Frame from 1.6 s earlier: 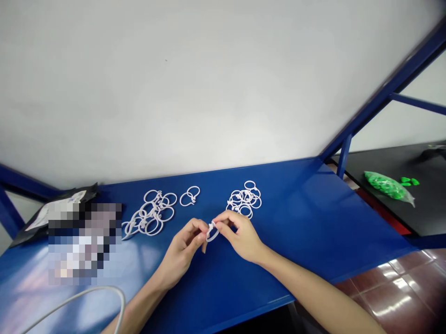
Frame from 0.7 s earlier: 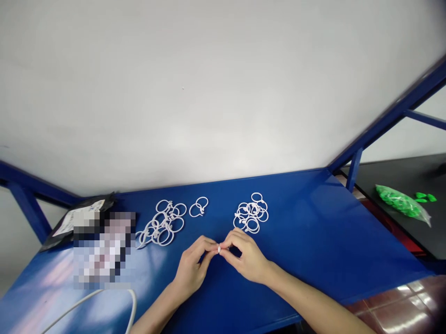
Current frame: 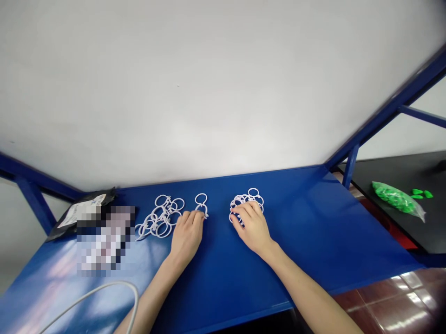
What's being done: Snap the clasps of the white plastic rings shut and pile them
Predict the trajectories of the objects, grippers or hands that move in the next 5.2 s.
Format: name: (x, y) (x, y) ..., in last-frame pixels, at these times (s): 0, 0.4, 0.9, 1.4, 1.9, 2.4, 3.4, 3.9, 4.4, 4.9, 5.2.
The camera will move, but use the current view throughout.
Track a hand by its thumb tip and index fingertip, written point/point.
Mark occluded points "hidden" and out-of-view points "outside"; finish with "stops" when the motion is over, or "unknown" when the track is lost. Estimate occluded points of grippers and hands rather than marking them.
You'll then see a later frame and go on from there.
white plastic clasp ring: (201, 211) (217, 231) (217, 237) (226, 219) (235, 216) hidden hidden hidden hidden hidden hidden
white plastic clasp ring: (201, 199) (201, 199) (201, 199) (201, 199) (202, 199) (218, 231) (216, 238) (239, 212) hidden hidden hidden
white plastic clasp ring: (174, 218) (174, 218) (174, 218) (174, 218) (174, 218) (174, 218) (174, 218) (175, 217) (214, 227) (219, 238) (219, 234)
left hand: (202, 220)/(206, 221) (212, 232)/(215, 231) (214, 237)/(218, 240) (212, 231)/(216, 224) (197, 210)/(203, 204) (213, 230)/(216, 232) (211, 240)/(217, 245) (181, 219)/(178, 217) (215, 239)/(220, 240) (212, 236)/(213, 230) (212, 232)/(211, 224)
right hand: (233, 215)/(229, 212) (219, 233)/(216, 231) (219, 237)/(217, 241) (225, 225)/(225, 226) (236, 213)/(235, 211) (220, 232)/(218, 231) (219, 239)/(220, 247) (239, 209)/(238, 209) (221, 233)/(216, 233) (223, 231)/(219, 230) (223, 229)/(220, 230)

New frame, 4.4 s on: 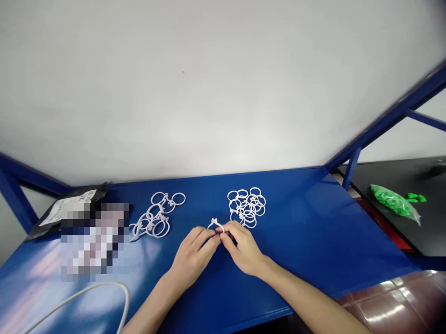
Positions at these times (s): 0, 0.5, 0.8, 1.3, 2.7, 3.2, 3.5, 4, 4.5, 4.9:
white plastic clasp ring: (216, 228) (221, 239) (221, 235) (218, 235) (254, 203) hidden hidden hidden hidden hidden
white plastic clasp ring: (178, 199) (178, 199) (178, 199) (178, 199) (178, 201) (202, 211) (217, 223) (225, 237) (219, 234) (216, 237)
left hand: (217, 240)/(222, 241) (214, 237)/(215, 231) (213, 233)/(212, 224) (214, 235)/(217, 231) (175, 209)/(178, 205) (194, 218)/(200, 214) (208, 228)/(214, 222) (214, 237)/(219, 228) (215, 234)/(217, 233) (209, 238)/(216, 242)
right hand: (223, 234)/(218, 233) (225, 231)/(221, 231) (225, 230)/(222, 231) (221, 233)/(219, 234) (251, 202)/(249, 202) (249, 203)/(248, 202) (234, 218)/(230, 213) (224, 231)/(221, 231) (221, 234)/(216, 234) (218, 242)/(218, 247)

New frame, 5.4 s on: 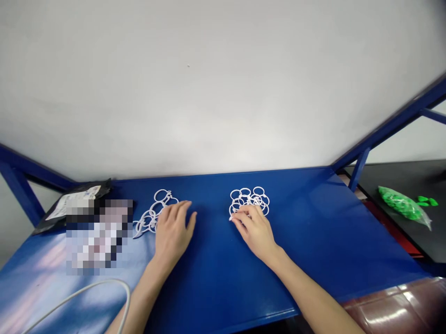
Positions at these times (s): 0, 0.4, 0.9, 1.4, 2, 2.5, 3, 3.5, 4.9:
white plastic clasp ring: hidden hidden (169, 217) (220, 236) (220, 240) (240, 205) hidden hidden hidden
white plastic clasp ring: hidden hidden hidden (162, 229) (162, 229) (167, 221) (200, 219) (219, 239) hidden
left hand: (193, 212)/(192, 203) (169, 208)/(158, 200) (174, 209)/(174, 205) (218, 235)/(220, 234) (218, 238)/(220, 243) (175, 217)/(165, 212) (197, 223)/(197, 218) (215, 235)/(216, 236) (165, 208)/(159, 202)
right hand: (235, 217)/(232, 217) (236, 216)/(233, 212) (231, 222)/(227, 218) (225, 234)/(222, 234) (222, 240)/(221, 243) (239, 213)/(236, 212) (229, 225)/(227, 216) (222, 237)/(221, 237) (238, 222)/(237, 221)

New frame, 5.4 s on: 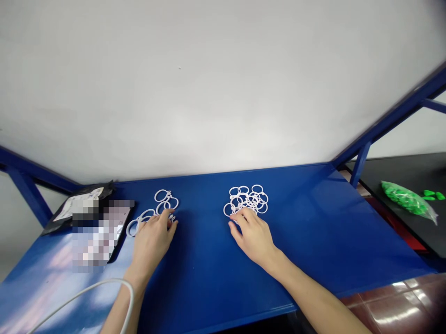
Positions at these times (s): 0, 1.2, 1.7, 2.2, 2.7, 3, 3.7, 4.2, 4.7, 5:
white plastic clasp ring: (170, 219) (216, 238) (218, 241) (235, 197) hidden hidden hidden hidden hidden hidden
white plastic clasp ring: (162, 208) (162, 208) (162, 208) (162, 209) (178, 208) (214, 237) (213, 241) (212, 241) (235, 200) hidden
left hand: (175, 220)/(174, 212) (213, 238)/(217, 237) (217, 242)/(222, 242) (167, 211)/(167, 202) (176, 215)/(177, 214) (212, 237)/(214, 242) (212, 238)/(213, 242) (208, 239)/(214, 247) (162, 214)/(171, 201) (175, 212)/(175, 212)
right hand: (233, 221)/(230, 219) (218, 237)/(216, 240) (221, 240)/(220, 248) (233, 203)/(230, 204) (232, 212)/(228, 210) (218, 236)/(211, 234) (218, 236)/(212, 239) (216, 243)/(215, 249) (232, 203)/(228, 204) (232, 210)/(226, 208)

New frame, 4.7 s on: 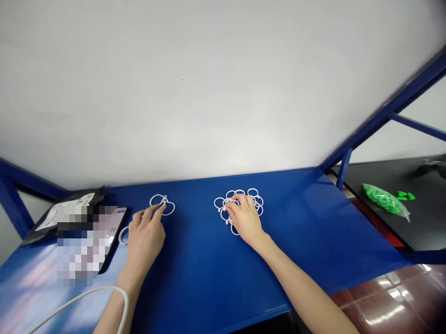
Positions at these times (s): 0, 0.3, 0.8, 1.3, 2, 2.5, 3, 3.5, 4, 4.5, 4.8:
white plastic clasp ring: (168, 208) (171, 213) (213, 240) (212, 241) (213, 238) (211, 241) (212, 242) (214, 242) (213, 244) (233, 205) hidden
left hand: (157, 220)/(166, 206) (171, 217)/(171, 217) (211, 241)/(211, 247) (205, 234)/(208, 235) (207, 237)/(210, 236) (210, 237)/(210, 240) (211, 241)/(212, 241) (211, 245)/(212, 246) (211, 246)/(212, 252) (173, 214)/(171, 201) (166, 214)/(165, 210)
right hand: (229, 206)/(225, 208) (229, 213)/(224, 211) (214, 242)/(210, 240) (215, 237)/(211, 235) (219, 238)/(215, 237) (214, 238)/(211, 239) (215, 241)/(211, 243) (216, 241)/(212, 245) (216, 245)/(214, 253) (231, 212)/(227, 211) (235, 210)/(231, 207)

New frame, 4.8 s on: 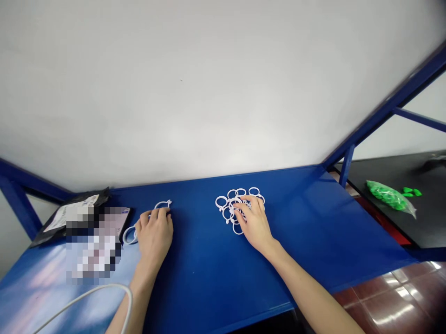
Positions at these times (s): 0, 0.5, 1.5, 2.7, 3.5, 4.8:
white plastic clasp ring: (162, 206) (187, 212) (217, 244) (245, 201) hidden hidden
white plastic clasp ring: (146, 220) (146, 220) (146, 220) (166, 215) (216, 234) (232, 204)
left hand: (169, 215)/(168, 210) (186, 220)/(189, 212) (216, 242)/(215, 248) (171, 217)/(170, 213) (210, 234)/(207, 226) (152, 224)/(157, 211)
right hand: (237, 209)/(233, 206) (232, 215)/(227, 210) (218, 241)/(216, 248) (243, 204)/(238, 200) (217, 235)/(215, 236) (232, 209)/(228, 207)

